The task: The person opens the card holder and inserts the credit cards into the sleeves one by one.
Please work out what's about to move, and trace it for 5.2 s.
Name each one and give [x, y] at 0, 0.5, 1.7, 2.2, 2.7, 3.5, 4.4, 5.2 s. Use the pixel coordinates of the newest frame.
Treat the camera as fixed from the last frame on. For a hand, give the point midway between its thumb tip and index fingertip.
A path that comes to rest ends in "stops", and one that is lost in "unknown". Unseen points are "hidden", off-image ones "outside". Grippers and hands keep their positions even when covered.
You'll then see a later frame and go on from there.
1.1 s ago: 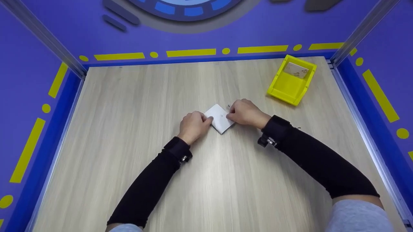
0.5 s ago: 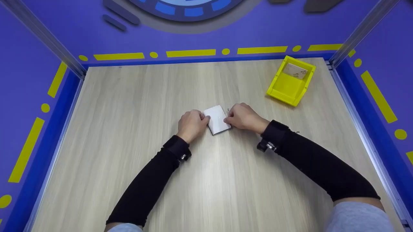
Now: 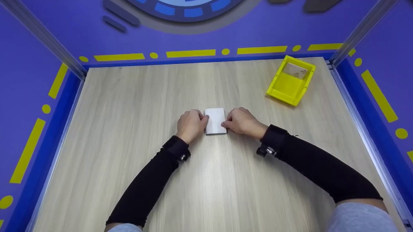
left hand: [208, 122] [208, 129] stops
right hand: [228, 129] [233, 119] [223, 124] [220, 123] [219, 124] [224, 121] stops

